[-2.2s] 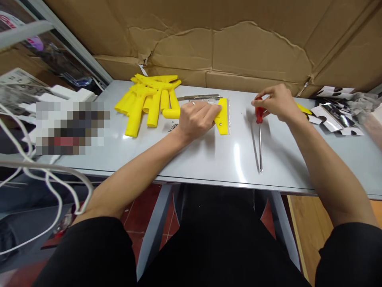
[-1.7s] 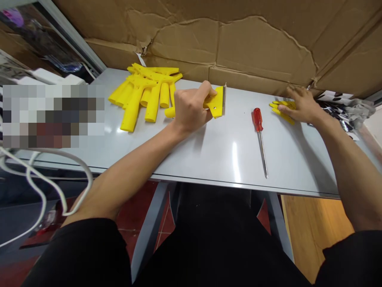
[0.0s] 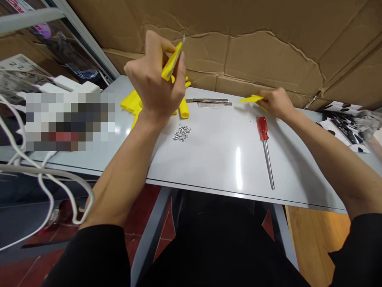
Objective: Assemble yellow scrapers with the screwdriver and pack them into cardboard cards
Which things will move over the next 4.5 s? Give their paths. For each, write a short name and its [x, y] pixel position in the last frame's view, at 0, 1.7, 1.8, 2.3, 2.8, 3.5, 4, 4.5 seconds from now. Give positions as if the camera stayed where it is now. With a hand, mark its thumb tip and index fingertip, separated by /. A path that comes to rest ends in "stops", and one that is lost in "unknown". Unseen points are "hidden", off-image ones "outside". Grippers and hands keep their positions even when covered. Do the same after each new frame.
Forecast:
yellow scraper with blade: [162, 80] [166, 75] stops
bunch of flat yellow plates: [253, 99] [198, 96] [197, 97] [199, 103] [197, 102] [196, 97] [196, 99] [194, 100]
left hand: [186, 60]/[171, 57] [171, 72]/[165, 56] [172, 71]/[165, 57] [174, 71]/[169, 58] stops
right hand: [258, 101]/[253, 98] [209, 99]/[209, 98] [209, 101]/[206, 98] [207, 106]/[205, 102] [205, 103]/[206, 102] [205, 95]/[203, 94] [206, 100]/[202, 99] [200, 101]/[198, 97]

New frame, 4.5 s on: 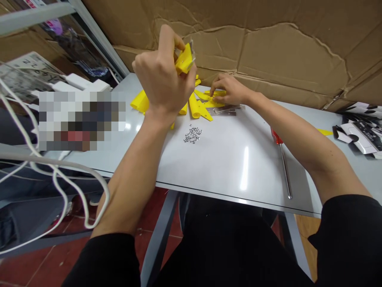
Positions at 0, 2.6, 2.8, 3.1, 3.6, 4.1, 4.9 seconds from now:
bunch of flat yellow plates: [208, 100] [207, 95] [205, 94] [207, 93] [208, 95] [209, 96] [235, 100]
flat yellow plate: [325, 132] [325, 132] [325, 132] [325, 132] [325, 132] [325, 132] [338, 138]
left hand: [188, 66]/[183, 56] [189, 68]/[185, 60] [187, 70]/[185, 58] [189, 69]/[186, 58] [188, 69]/[186, 59] [190, 68]/[186, 60] [200, 35]/[194, 63]
right hand: [212, 100]/[208, 96] [209, 100]/[200, 98] [210, 101]/[199, 101] [211, 101]/[199, 90] unknown

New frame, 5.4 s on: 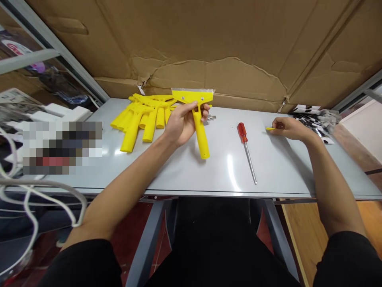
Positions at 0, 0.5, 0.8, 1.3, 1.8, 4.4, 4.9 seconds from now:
yellow scraper with blade: [198, 120] [194, 117] [261, 94] [278, 123] [278, 120] [223, 99] [207, 109]
flat yellow plate: [273, 129] [210, 150] [276, 110] [288, 127] hidden [215, 137] [215, 137]
black and white cardboard card: hidden hidden hidden hidden hidden [285, 122] [236, 154]
left hand: [201, 97]/[204, 105] [196, 87]/[198, 100] [207, 102]/[210, 94] [202, 112]/[202, 105] [196, 108]/[196, 106] [223, 116]/[221, 112] [228, 113]/[212, 110]
right hand: [268, 131]/[275, 130] [196, 147]/[208, 151] [263, 105]/[263, 101] [284, 125]/[280, 124] [275, 127]/[279, 117] [284, 129]/[288, 118] [241, 152]/[239, 139]

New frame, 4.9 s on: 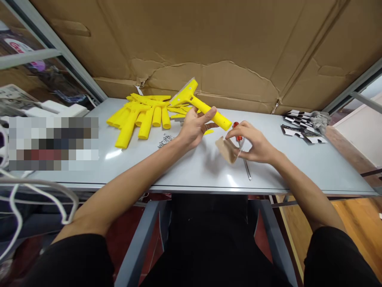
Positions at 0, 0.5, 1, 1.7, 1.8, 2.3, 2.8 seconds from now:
yellow scraper with blade: [200, 104] [200, 103] [197, 104] [202, 110] [203, 110] [206, 109] [222, 104]
black and white cardboard card: [229, 149] [233, 147] [227, 147] [232, 123] [234, 123] [225, 128] [235, 114]
left hand: [219, 107]/[205, 107] [225, 112]/[208, 109] [221, 108]/[205, 109] [221, 105]/[212, 115] [221, 105]/[212, 116] [226, 109]/[214, 122] [236, 133]/[228, 115]
right hand: [234, 148]/[232, 135] [233, 140]/[223, 123] [234, 143]/[229, 135] [233, 136]/[236, 121] [233, 134]/[235, 120] [225, 138]/[227, 128] [243, 123]/[239, 114]

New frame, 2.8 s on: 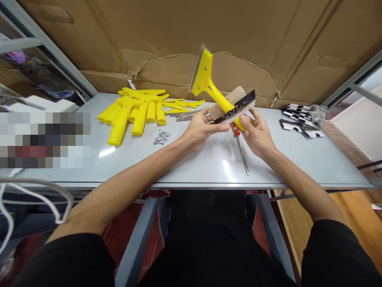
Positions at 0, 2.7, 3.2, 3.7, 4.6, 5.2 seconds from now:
yellow scraper with blade: [218, 97] [269, 121] [271, 125] [269, 119] stops
black and white cardboard card: [233, 107] [266, 110] stops
yellow scraper handle: [120, 123] [120, 123] [120, 123] [120, 124] [119, 126] [125, 111]
left hand: [233, 127]/[225, 109] [264, 107]/[263, 107] [278, 126]/[273, 127] [204, 108]/[203, 104] [160, 100]/[139, 95] [135, 100]/[129, 88]
right hand: [241, 117]/[237, 108] [291, 125]/[286, 116] unknown

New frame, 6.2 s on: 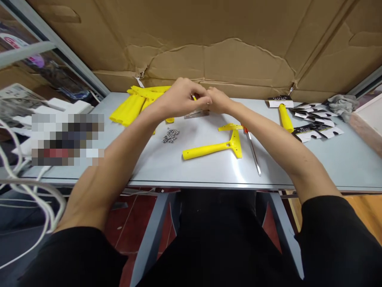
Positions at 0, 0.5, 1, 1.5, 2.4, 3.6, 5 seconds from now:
flat yellow plate: [230, 127] [230, 127] [230, 127] [230, 127] [230, 127] [234, 115] [238, 113]
thin metal blade: hidden [212, 92] [250, 109] [258, 106] [244, 111] [239, 118] [243, 114]
left hand: [210, 104]/[207, 111] [213, 106]/[213, 111] [229, 138]/[227, 132] [224, 130]/[220, 126] [226, 126]/[226, 124] [247, 127]/[233, 116] [248, 123]/[240, 118]

